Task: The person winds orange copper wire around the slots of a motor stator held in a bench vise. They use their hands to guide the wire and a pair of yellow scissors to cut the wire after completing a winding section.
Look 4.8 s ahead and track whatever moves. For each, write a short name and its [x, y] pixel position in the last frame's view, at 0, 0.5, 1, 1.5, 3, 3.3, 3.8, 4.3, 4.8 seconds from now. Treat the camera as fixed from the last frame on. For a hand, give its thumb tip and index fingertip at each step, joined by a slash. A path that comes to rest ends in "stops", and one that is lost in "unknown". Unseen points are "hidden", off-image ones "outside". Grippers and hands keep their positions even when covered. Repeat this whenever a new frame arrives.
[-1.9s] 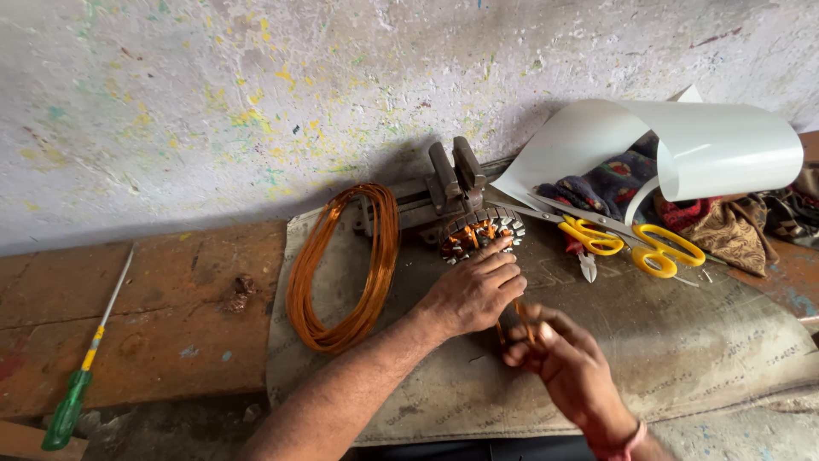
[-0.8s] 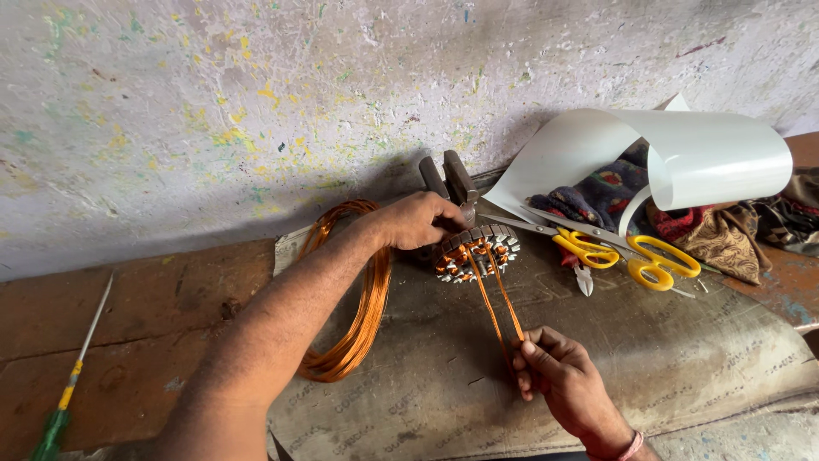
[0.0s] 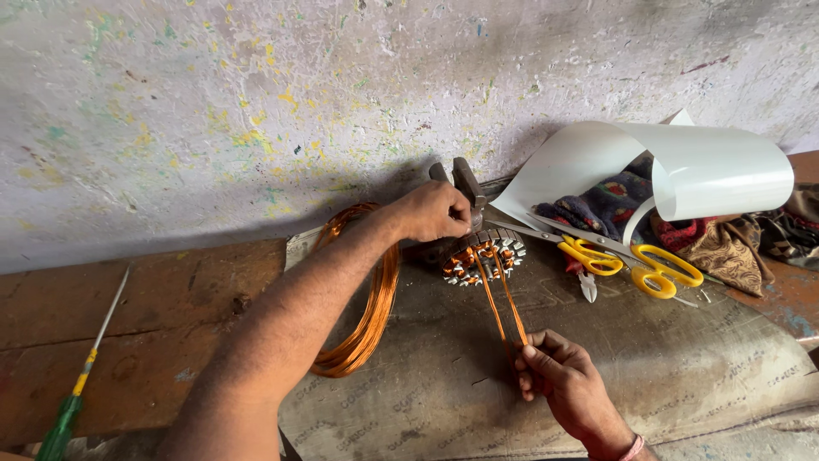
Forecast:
small loop of copper wire strands: [509, 302] [509, 302] [506, 304] [509, 304] [483, 332] [437, 311] [403, 274] [398, 259] [399, 260]
left hand: [466, 231]/[463, 231] [463, 190]/[453, 197] [476, 256]/[468, 206] [468, 254]/[459, 222] [491, 282]/[491, 281] [471, 253]/[468, 248] [469, 242]/[472, 234] [469, 221]/[462, 219] [471, 218]/[462, 218]
right hand: [529, 347]/[519, 349] [533, 349]/[519, 343] [533, 351]/[516, 345] [534, 350]/[519, 343] [498, 260]/[488, 240] [485, 263]/[487, 244] [486, 259]/[476, 245] [477, 266]/[467, 248] [452, 291]/[446, 273]

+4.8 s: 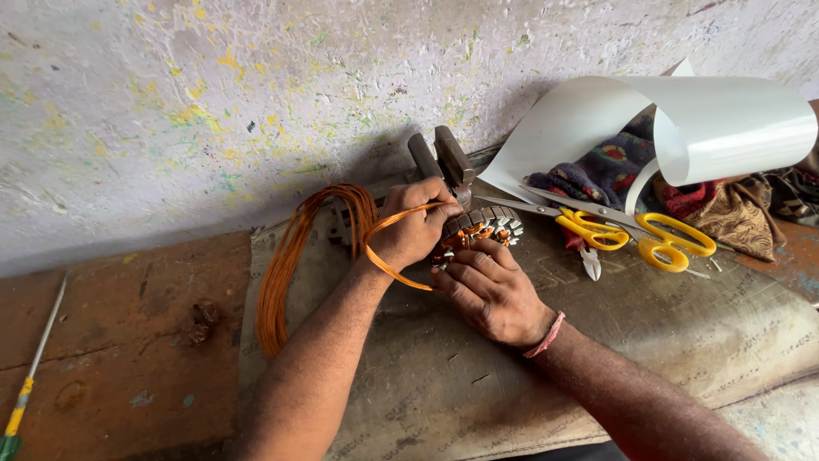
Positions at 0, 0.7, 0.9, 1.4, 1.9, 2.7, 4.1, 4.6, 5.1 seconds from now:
small loop of copper wire strands: [380, 260] [463, 285] [530, 250] [496, 279] [480, 296] [490, 292] [497, 322] [459, 311] [404, 257]
left hand: [459, 204]/[449, 205] [460, 202]/[453, 199] [464, 204]/[464, 200] [467, 205]/[476, 204] [469, 202]/[475, 196] [480, 232]/[452, 221] [491, 271]/[494, 273] [471, 270]/[468, 269] [454, 225]/[447, 215]
right hand: [445, 292]/[437, 272] [487, 309]/[490, 295] [568, 309]/[558, 311] [505, 245]/[507, 226] [492, 252]/[488, 240] [527, 284]/[519, 303] [574, 293]/[524, 279] [483, 253]/[476, 235] [468, 248]/[463, 237]

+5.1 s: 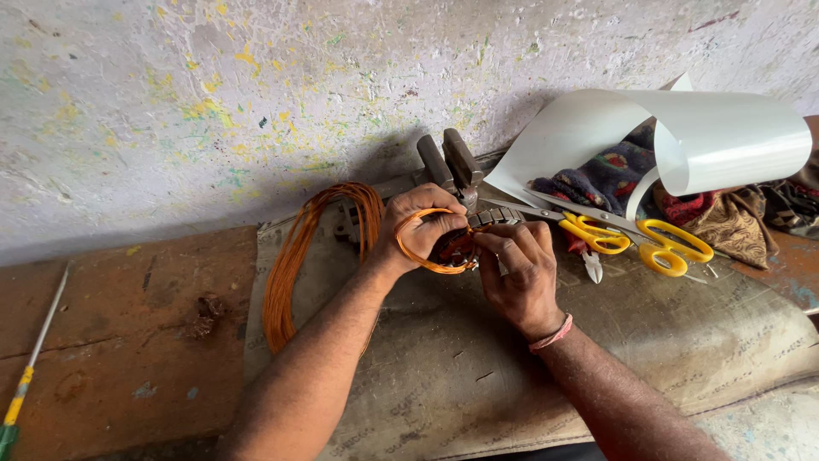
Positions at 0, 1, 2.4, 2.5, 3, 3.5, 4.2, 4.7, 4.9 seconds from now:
small loop of copper wire strands: [416, 254] [416, 238] [501, 261] [494, 267] [486, 282] [490, 286] [479, 292] [509, 280] [507, 280]
left hand: [466, 223]/[460, 213] [458, 207]/[448, 208] [477, 207]/[488, 208] [479, 208]/[489, 209] [483, 196]/[486, 192] [499, 226]/[472, 214] [495, 232]/[473, 219] [504, 258]/[503, 246] [502, 246]/[502, 248]
right hand: [480, 247]/[478, 236] [460, 275]/[451, 258] [522, 244]/[523, 227] [504, 240]/[512, 224] [509, 253]/[509, 246] [512, 319]/[510, 289] [511, 318]/[500, 301] [484, 347]/[494, 301] [477, 352]/[488, 307]

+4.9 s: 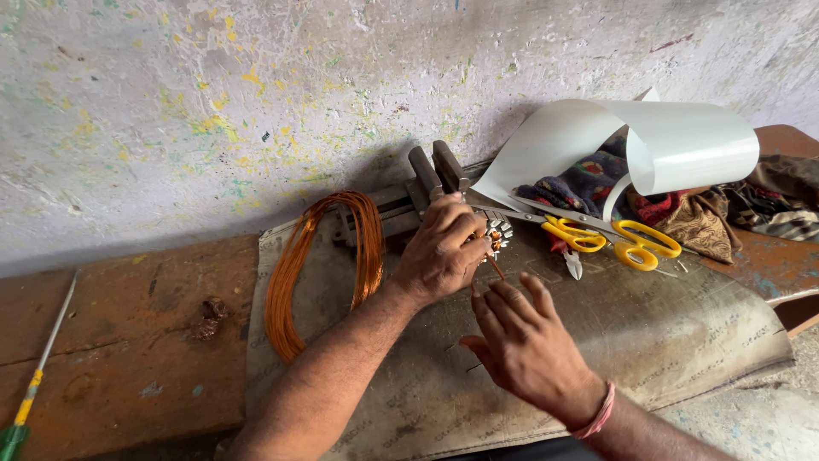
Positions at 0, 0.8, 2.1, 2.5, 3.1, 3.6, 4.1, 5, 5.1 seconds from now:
small loop of copper wire strands: [493, 271] [435, 239] [440, 225] [481, 218] [475, 222] [475, 239] [479, 254] stops
left hand: [488, 242]/[487, 244] [459, 225]/[453, 218] [459, 202]/[445, 209] [467, 209]/[465, 202] [467, 207]/[476, 207] [464, 202]/[470, 196] [490, 234]/[477, 188] [465, 235]/[445, 230] [460, 265]/[452, 264]
right hand: [466, 338]/[476, 295] [470, 243]/[471, 235] [447, 254]/[458, 229] [498, 237]/[507, 224] [479, 225]/[482, 217] [487, 252]/[485, 244] [497, 288]/[481, 268] [471, 297]/[486, 253] [477, 293]/[492, 253]

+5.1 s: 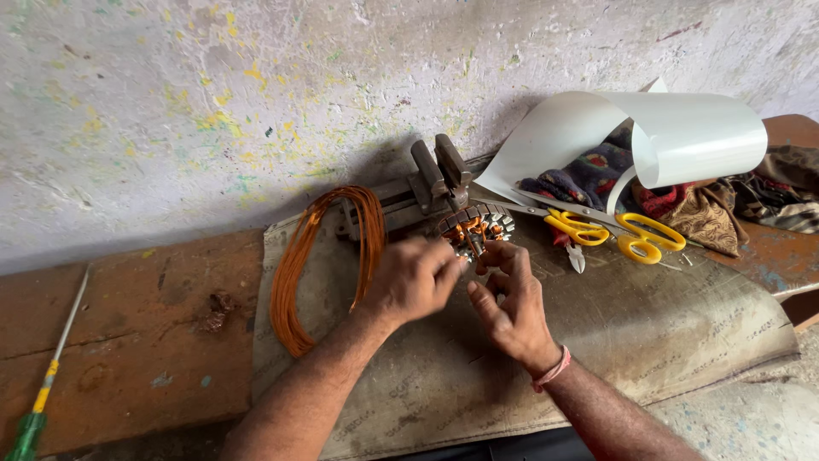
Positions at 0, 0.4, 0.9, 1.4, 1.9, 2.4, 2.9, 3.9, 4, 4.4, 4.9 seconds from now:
small loop of copper wire strands: [475, 252] [479, 251] [475, 249] [462, 235] [468, 220] [466, 220] stops
left hand: [456, 257]/[448, 257] [468, 286]/[469, 243] [469, 257]/[470, 240] [462, 257]/[464, 250] [457, 217]/[457, 215] [454, 217]/[452, 215] [457, 214]/[455, 212] [459, 210]/[454, 206] [458, 208]/[453, 204] [457, 206]/[450, 205] [454, 210]/[452, 212]
right hand: [472, 285]/[488, 246] [492, 264]/[495, 246] [489, 264]/[491, 242] [478, 240]/[458, 239] [467, 230]/[476, 223] [465, 234]/[487, 212] [468, 232]/[482, 205] stops

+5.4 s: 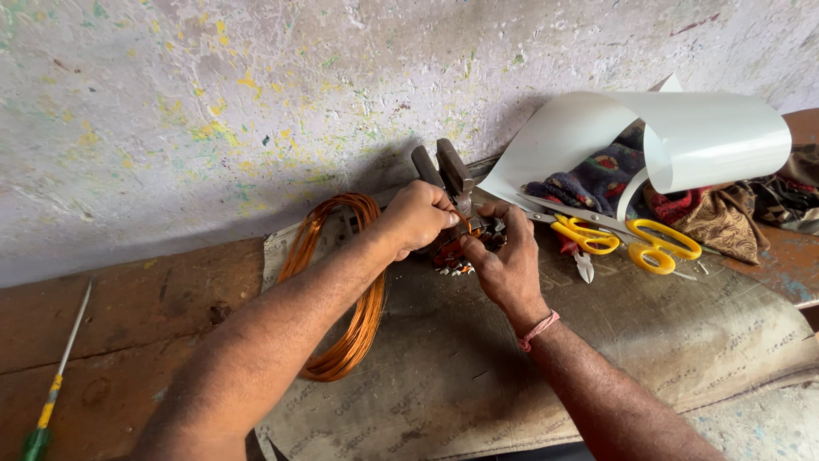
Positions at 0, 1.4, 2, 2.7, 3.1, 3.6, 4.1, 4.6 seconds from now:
small loop of copper wire strands: [465, 223] hidden [476, 217] [481, 224] [485, 220] [484, 225] [480, 225] [481, 218]
left hand: [457, 216]/[453, 219] [460, 216]/[467, 214] [467, 214]/[476, 207] [470, 220]/[472, 216] [481, 216]/[471, 215] [478, 223]/[485, 221] [470, 224]/[476, 218] [479, 212]/[475, 215]
right hand: [465, 242]/[485, 213] [481, 233]/[484, 205] [486, 233]/[498, 220] [485, 232]/[501, 209] stops

